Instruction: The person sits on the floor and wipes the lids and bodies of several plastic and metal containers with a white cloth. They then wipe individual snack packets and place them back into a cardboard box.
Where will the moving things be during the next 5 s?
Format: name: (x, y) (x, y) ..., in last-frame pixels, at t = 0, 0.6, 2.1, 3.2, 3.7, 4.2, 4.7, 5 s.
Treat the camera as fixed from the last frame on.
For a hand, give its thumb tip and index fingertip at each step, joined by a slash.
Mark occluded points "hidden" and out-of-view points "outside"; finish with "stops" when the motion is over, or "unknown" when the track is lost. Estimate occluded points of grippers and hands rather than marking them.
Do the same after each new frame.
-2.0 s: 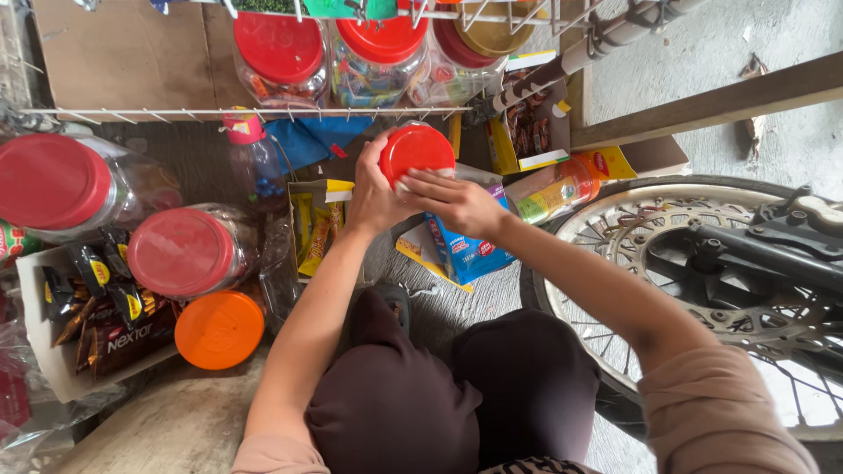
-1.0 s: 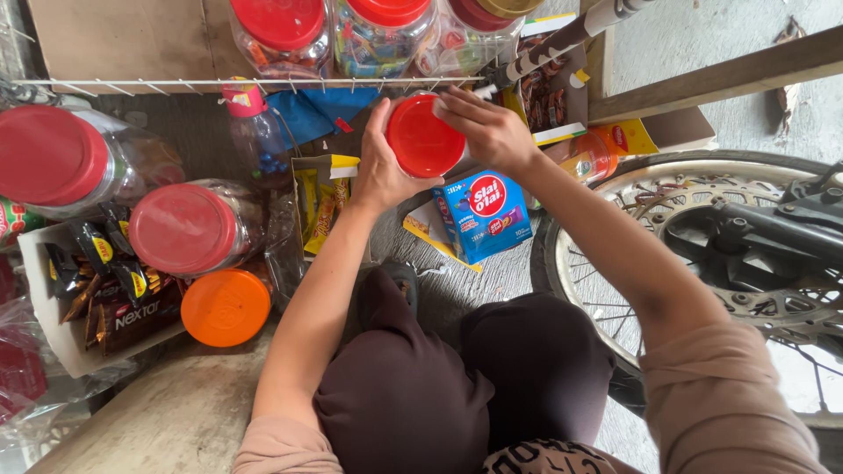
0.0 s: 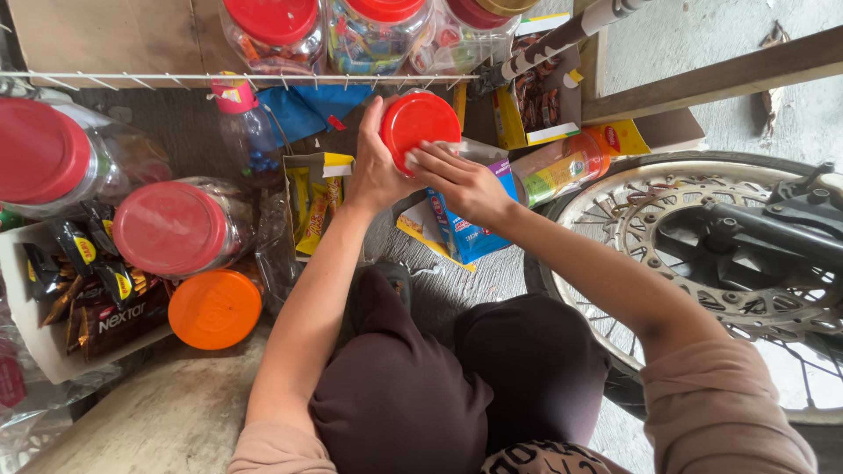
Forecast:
large red-lidded jar of red candies: (418, 137) (418, 137) (414, 138) (426, 130) (421, 146) (389, 155) (406, 189) (392, 177)
white cloth: (414, 161) (423, 120) (433, 145) (479, 207) (473, 82) (475, 193) (412, 178) (373, 169)
left hand: (441, 172)/(375, 99) (438, 173)/(374, 97) (433, 178)/(357, 109) (421, 133)/(357, 68) (394, 154)/(378, 70) (313, 153)/(345, 106) (336, 186)/(384, 114) (343, 210)/(361, 85)
right hand: (446, 180)/(417, 165) (417, 156)/(399, 125) (427, 199)/(410, 182) (467, 241)/(448, 230) (483, 111)/(472, 87) (485, 212)/(461, 215) (464, 133)/(449, 106) (476, 137)/(464, 113)

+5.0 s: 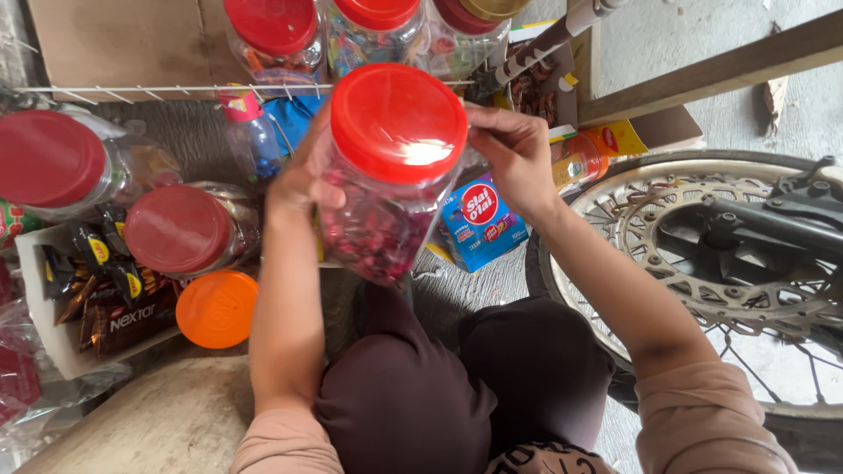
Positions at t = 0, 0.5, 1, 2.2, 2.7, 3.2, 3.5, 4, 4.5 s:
large red-lidded jar of red candies: (389, 171) (235, 78) (162, 64) (162, 32) (161, 54) stops
white cloth: (371, 165) (308, 151) hidden (260, 157) (309, 166) (309, 197) (308, 176) hidden hidden
pinkish-red round lid: (177, 229) (177, 229) (177, 229) (177, 229) (177, 229) (200, 278) (225, 232) (374, 125) (366, 121)
left hand: (342, 203)/(359, 87) (270, 166)/(120, 6) (211, 140)/(118, 35) (174, 83)/(84, 23) (280, 147)/(216, 95) (239, 242)/(149, 185) (255, 158)/(152, 136) (251, 76)/(306, 93) (238, 113)/(321, 90)
right hand: (469, 134)/(456, 112) (326, 118)/(308, 69) (251, 121)/(245, 43) (286, 151)/(265, 83) (327, 154)/(296, 130) (323, 177)/(288, 163) (326, 163)/(299, 135) (333, 131)/(319, 102) (353, 110)/(351, 100)

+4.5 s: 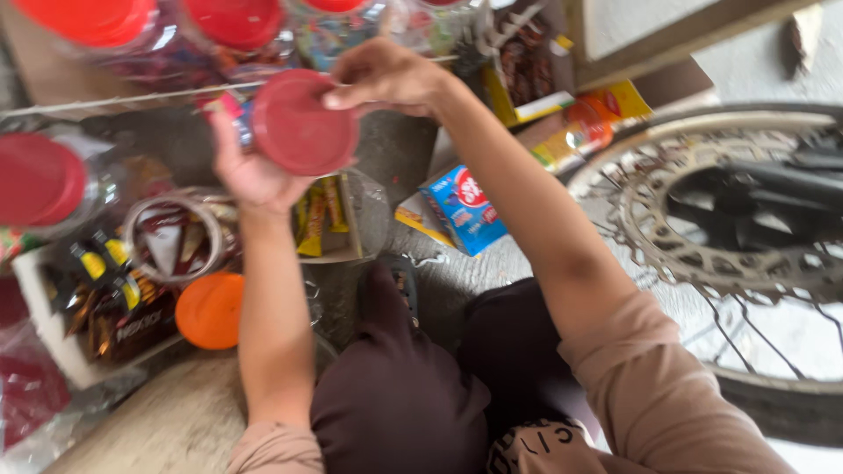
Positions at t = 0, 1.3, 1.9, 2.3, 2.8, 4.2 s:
white cloth: hidden (267, 92) (270, 85) (249, 112) (277, 54) (318, 84)
pinkish-red round lid: (303, 122) (151, 157) (137, 158) (178, 142) (144, 165) (207, 124)
left hand: (212, 116)/(296, 85) (180, 120)/(198, 71) (171, 118)/(190, 62) (198, 99)/(227, 51) (176, 106)/(214, 53) (184, 94)/(247, 73)
right hand: (328, 103)/(328, 93) (298, 137)/(264, 132) (303, 126)/(273, 125) (272, 155)/(242, 150) (296, 110)/(263, 99) (296, 83)/(293, 52)

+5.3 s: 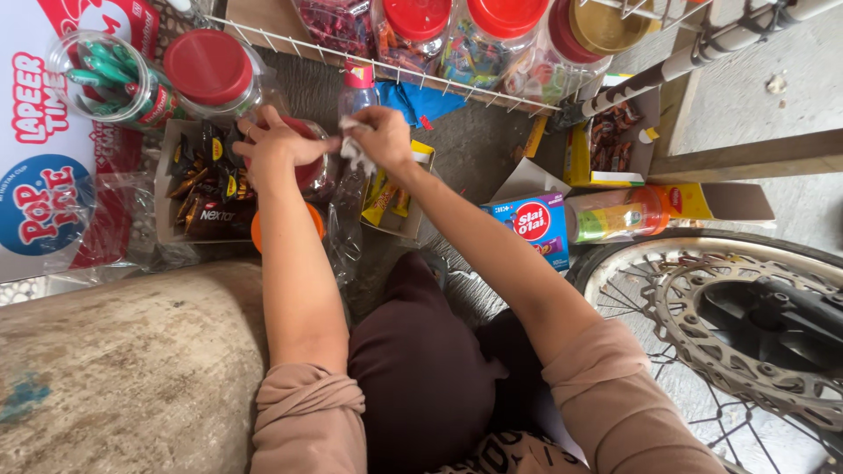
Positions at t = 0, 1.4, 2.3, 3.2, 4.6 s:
white cloth: (354, 147) (408, 103) (421, 94) (414, 94) (527, 125)
pinkish-red round lid: (298, 151) outside outside outside outside
clear jar of brown snack packets: (310, 165) outside outside outside outside
dark red round lid: (207, 67) (207, 67) (207, 67) (207, 67) (453, 48)
clear jar with a few sweets: (241, 95) (241, 95) (241, 95) (241, 95) (462, 73)
left hand: (340, 145)/(263, 107) outside outside (371, 112)/(350, 82) (454, 98)/outside
right hand: (350, 128)/(350, 121) (399, 85)/(392, 69) (417, 81)/(412, 68) (407, 77)/(401, 61) (517, 116)/(508, 103)

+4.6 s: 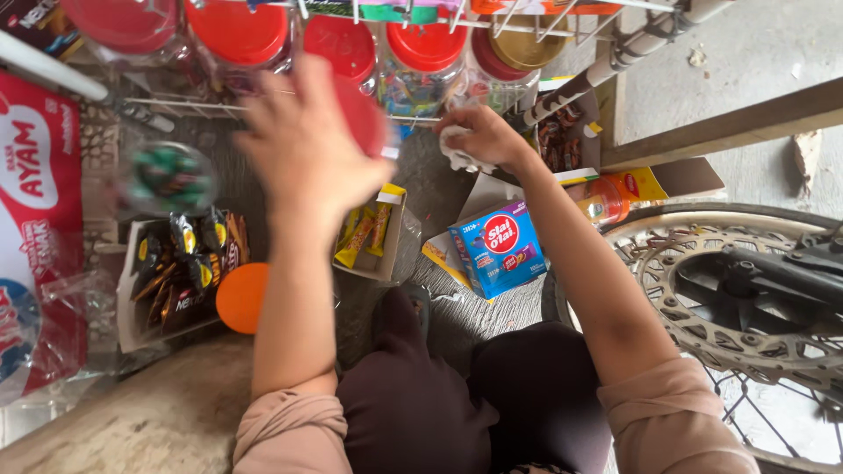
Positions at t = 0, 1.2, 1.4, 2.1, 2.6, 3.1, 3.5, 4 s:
white cloth: (461, 149) (503, 121) (508, 119) (462, 98) (453, 112) (527, 80) (479, 108) (500, 131)
dark red round lid: (356, 118) (429, 103) (463, 127) (437, 110) (435, 103) (475, 112) (473, 126) (458, 105)
clear jar with a few sweets: (369, 147) (469, 155) stops
left hand: (376, 154)/(310, 69) (457, 142)/(417, 68) (443, 98)/(444, 96) (386, 71)/(427, 73) (369, 77)/(418, 73) (436, 109)/(433, 140) (444, 128)/(438, 156) (441, 94)/(415, 125)
right hand: (449, 143)/(438, 131) (500, 106)/(505, 102) (506, 99)/(501, 99) (481, 122)/(463, 104) (474, 142)/(454, 122) (543, 104)/(541, 66) (513, 123)/(488, 98) (517, 129)/(493, 104)

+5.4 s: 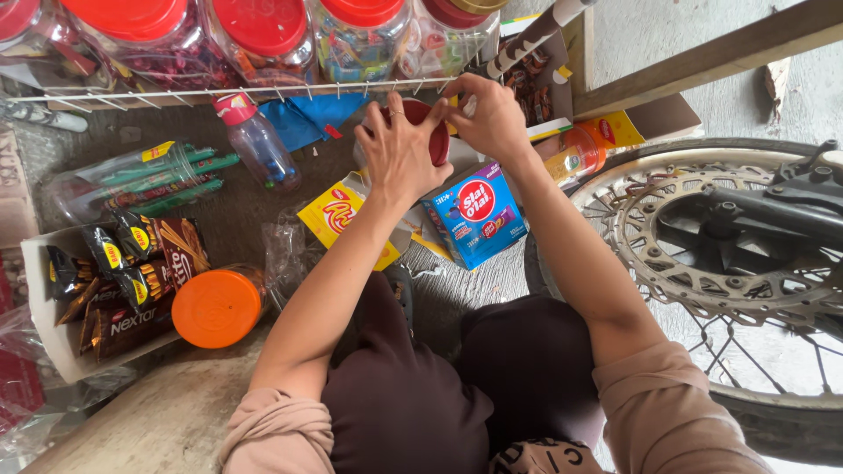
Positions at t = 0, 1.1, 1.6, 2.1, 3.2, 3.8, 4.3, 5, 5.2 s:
dark red round lid: (416, 132) (414, 134) (412, 135) (411, 135) (388, 129) (352, 107) (358, 130) (383, 116) (386, 119)
clear jar with a few sweets: (391, 151) (385, 151) (379, 152) (378, 152) (406, 154) (399, 140) (418, 166) (413, 156) (413, 154)
red-lidded jar of colourful candies: (361, 37) (352, 25) (348, 20) hidden (374, 33) stops
left hand: (444, 168)/(443, 97) (438, 176)/(435, 99) (436, 174)/(432, 102) (437, 173)/(432, 100) (411, 180)/(397, 97) (384, 150)/(344, 66) (381, 188)/(383, 84) (427, 124)/(356, 81) (431, 132)/(367, 78)
right hand: (442, 106)/(447, 95) (335, 13)/outside outside unknown

